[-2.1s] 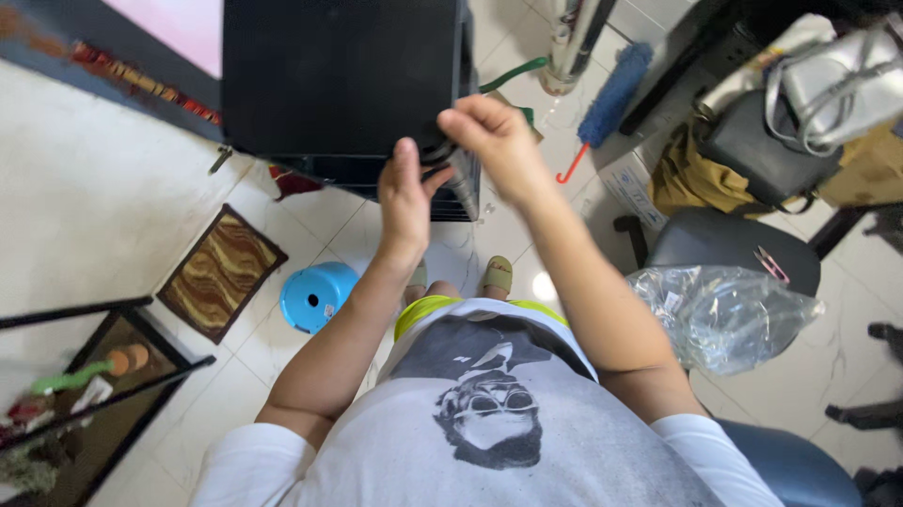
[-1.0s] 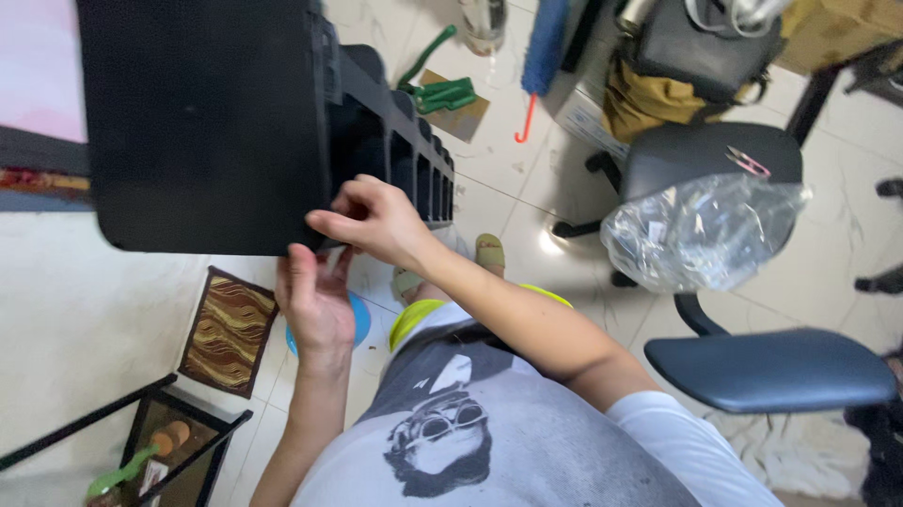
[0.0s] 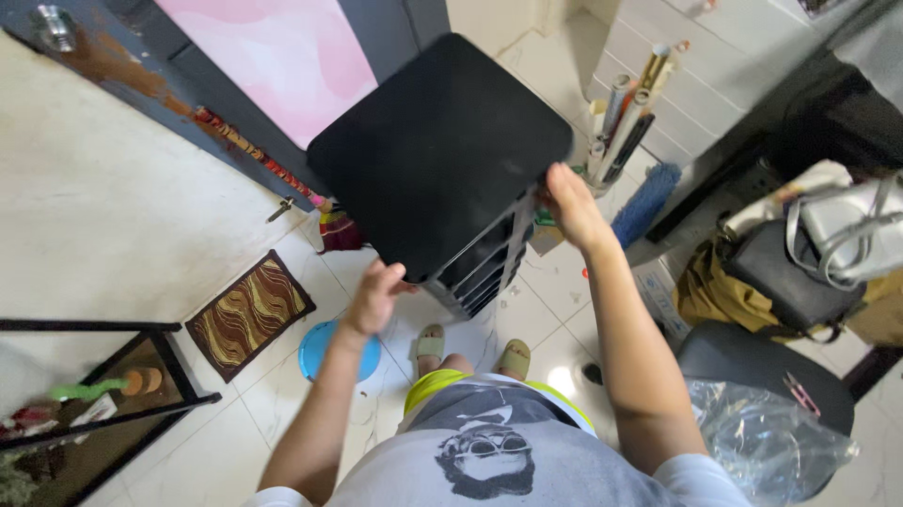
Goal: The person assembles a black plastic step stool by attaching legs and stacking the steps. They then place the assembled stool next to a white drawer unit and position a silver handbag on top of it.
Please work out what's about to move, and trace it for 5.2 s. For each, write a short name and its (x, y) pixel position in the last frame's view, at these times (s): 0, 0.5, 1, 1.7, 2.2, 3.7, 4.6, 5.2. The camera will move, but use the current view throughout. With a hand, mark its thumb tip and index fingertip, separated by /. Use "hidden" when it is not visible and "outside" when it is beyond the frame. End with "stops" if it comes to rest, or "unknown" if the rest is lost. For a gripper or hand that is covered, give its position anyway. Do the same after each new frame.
black plastic tiered rack: (444, 169) (429, 148) (421, 153) (421, 153) (424, 152) (428, 159) stops
left hand: (396, 265)/(415, 259) (357, 232)/(342, 228) (440, 211)/(447, 211) (443, 214)/(451, 221) (446, 216)/(456, 225) (454, 215)/(460, 219) (446, 217)/(455, 213) (454, 215)/(459, 237)
right hand: (558, 168)/(535, 161) (504, 195)/(489, 215) (499, 195)/(488, 204) (497, 200)/(490, 203) (497, 202)/(491, 203) (508, 203)/(505, 217) (512, 202)/(512, 209) (486, 211)/(487, 196)

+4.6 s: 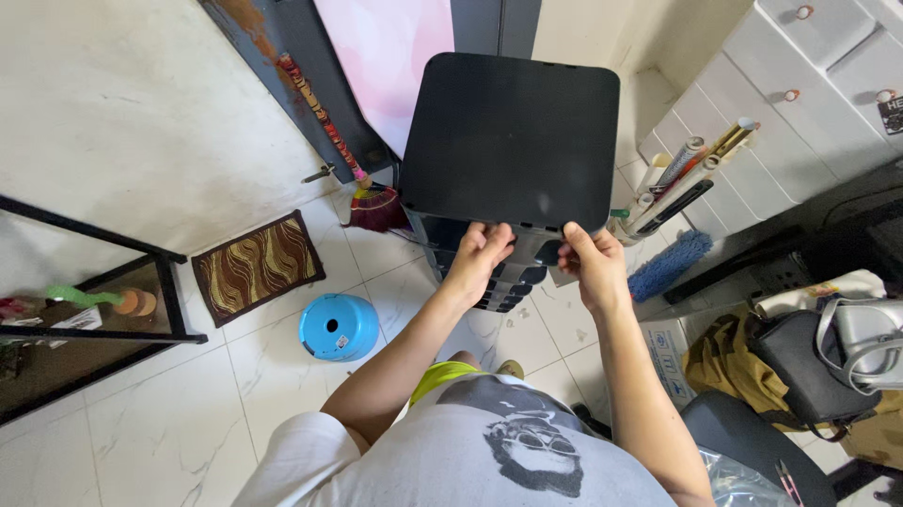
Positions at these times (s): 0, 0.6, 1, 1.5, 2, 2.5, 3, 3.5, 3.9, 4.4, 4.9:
black plastic tiered rack: (508, 158) (503, 160) (510, 165) (509, 178) (493, 173) (487, 162) (499, 167) (451, 220) (456, 266) (448, 269) (448, 270)
left hand: (503, 224)/(507, 221) (512, 224)/(507, 246) (510, 242)/(512, 255) (421, 204)/(425, 205) (415, 208)/(406, 224) (410, 183)/(412, 175) (425, 71)/(440, 67) (467, 80)/(473, 87) (550, 155)/(538, 164) (595, 168)/(583, 122) (583, 180)/(576, 120)
right hand: (571, 228)/(568, 235) (543, 229)/(545, 214) (551, 236)/(558, 218) (449, 230)/(443, 253) (433, 224)/(435, 239) (451, 268)/(460, 273) (582, 196)/(586, 183) (456, 298)/(466, 281) (442, 370)/(443, 353) (588, 280)/(563, 267) (546, 267)/(513, 259)

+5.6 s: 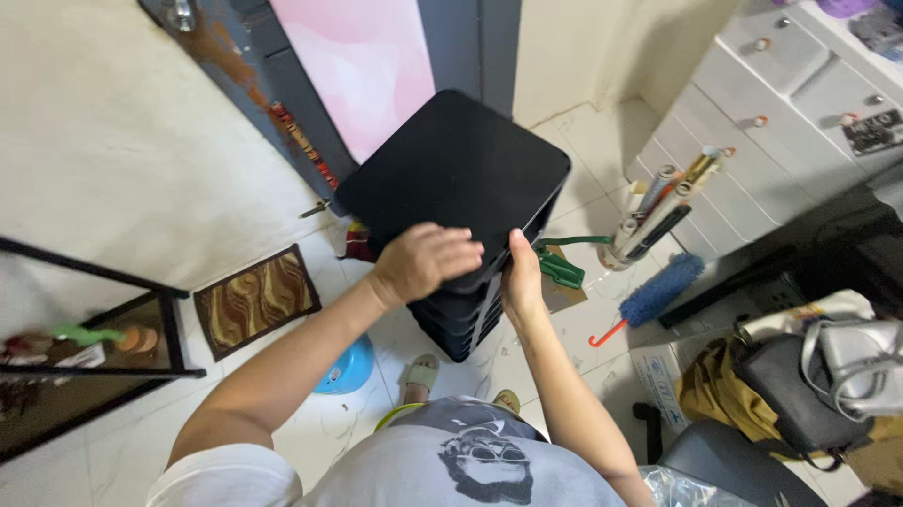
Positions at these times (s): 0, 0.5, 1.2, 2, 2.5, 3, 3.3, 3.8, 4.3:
black plastic tiered rack: (454, 204) (437, 208) (446, 221) (441, 223) (490, 169) (486, 169) (492, 179) (504, 183) (504, 172)
left hand: (459, 267)/(476, 261) (465, 296)/(468, 267) (472, 370)/(466, 339) (482, 411)/(494, 381) (400, 286)/(412, 248) (426, 159)/(420, 133) (452, 153)/(444, 158) (473, 133)/(468, 147) (504, 24)/(517, 33)
right hand: (520, 231)/(503, 219) (492, 244)/(477, 246) (511, 251)/(492, 248) (503, 266)/(501, 242) (577, 148)/(567, 143) (588, 151)/(576, 145) (551, 203)/(556, 195) (558, 213)/(557, 215) (626, 143)/(629, 145)

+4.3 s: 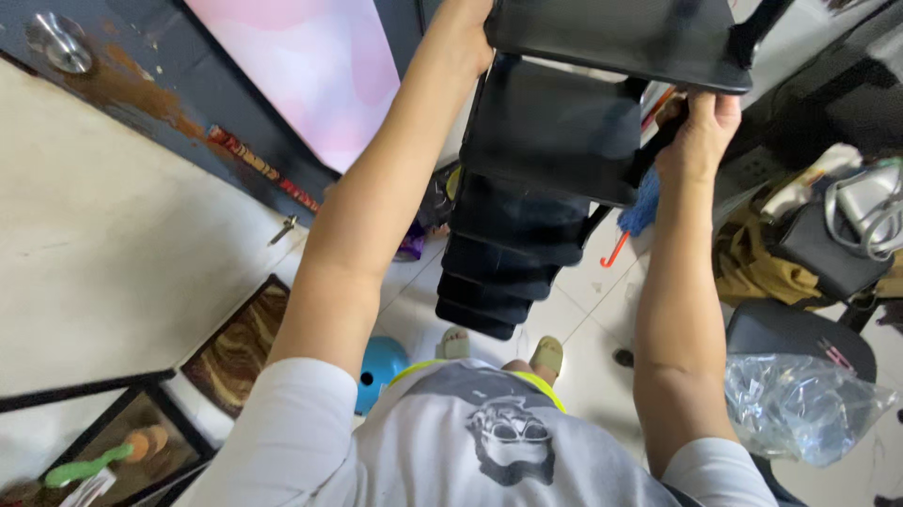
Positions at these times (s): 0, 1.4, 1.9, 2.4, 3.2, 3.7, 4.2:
black plastic tiered rack: (550, 148) (543, 19) outside outside outside outside outside
right hand: (702, 72)/(702, 71) outside unknown

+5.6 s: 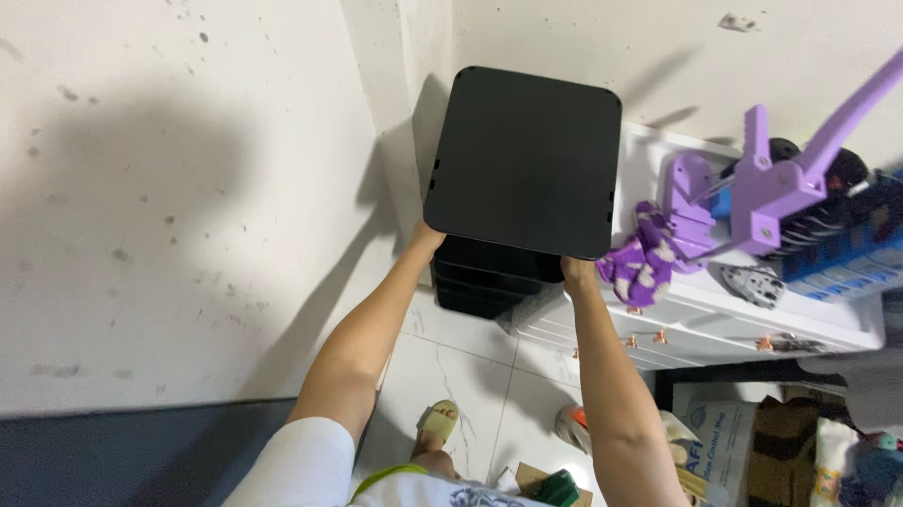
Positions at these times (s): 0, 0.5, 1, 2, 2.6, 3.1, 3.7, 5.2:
black plastic tiered rack: (519, 183) (504, 151) (514, 158) (509, 167) (506, 178) (509, 175) (502, 152) (555, 151)
white drawer unit: (691, 275) (691, 275) (691, 275) (691, 275) (691, 275) (691, 275) (691, 275) (669, 277)
left hand: (455, 199)/(445, 184) (441, 174)/(433, 172) (453, 185)/(439, 189) (448, 174)/(446, 178) (449, 174)/(440, 179) (450, 170)/(444, 164) (441, 180)/(433, 183) (627, 212)/(607, 201)
right hand: (565, 231)/(569, 225) (566, 196)/(555, 196) (557, 204)/(565, 202) (565, 193)/(565, 199) (562, 197)/(564, 198) (561, 194)/(563, 199) (573, 208)/(581, 192) (842, 307)/(834, 314)

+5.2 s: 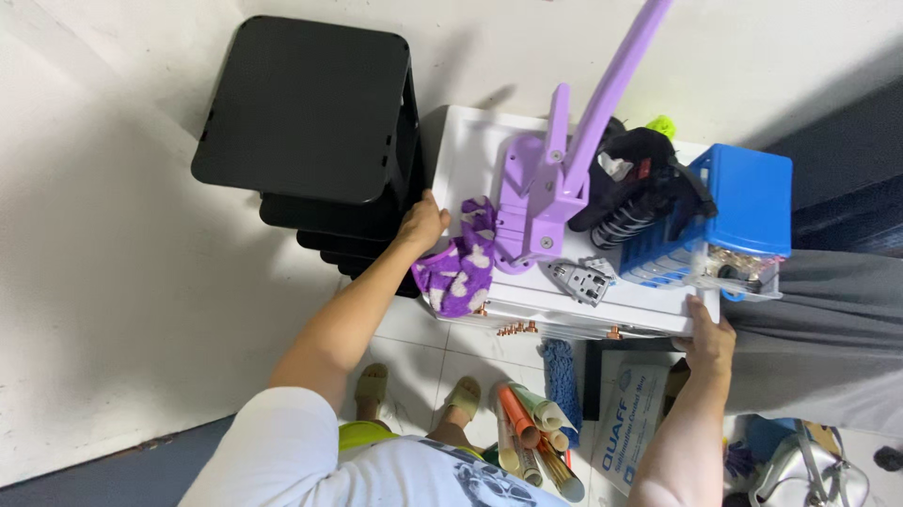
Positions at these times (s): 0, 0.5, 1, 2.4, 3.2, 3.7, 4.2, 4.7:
wide white drawer with copper knob: hidden hidden hidden (538, 323) (538, 323) (543, 333) (543, 337) (557, 337)
left hand: (446, 210)/(428, 197) (438, 220)/(433, 201) (407, 261)/(430, 263) (404, 270)/(437, 277) (427, 298)/(427, 282) (435, 311)/(428, 293) (428, 319)/(422, 290) (447, 317)/(419, 311)
right hand: (693, 297)/(695, 301) (687, 301)/(694, 303) (680, 304)/(685, 304) (705, 304)/(690, 301) (587, 339)/(583, 333) (536, 323)/(539, 325) (532, 339)/(536, 345) (592, 342)/(600, 341)

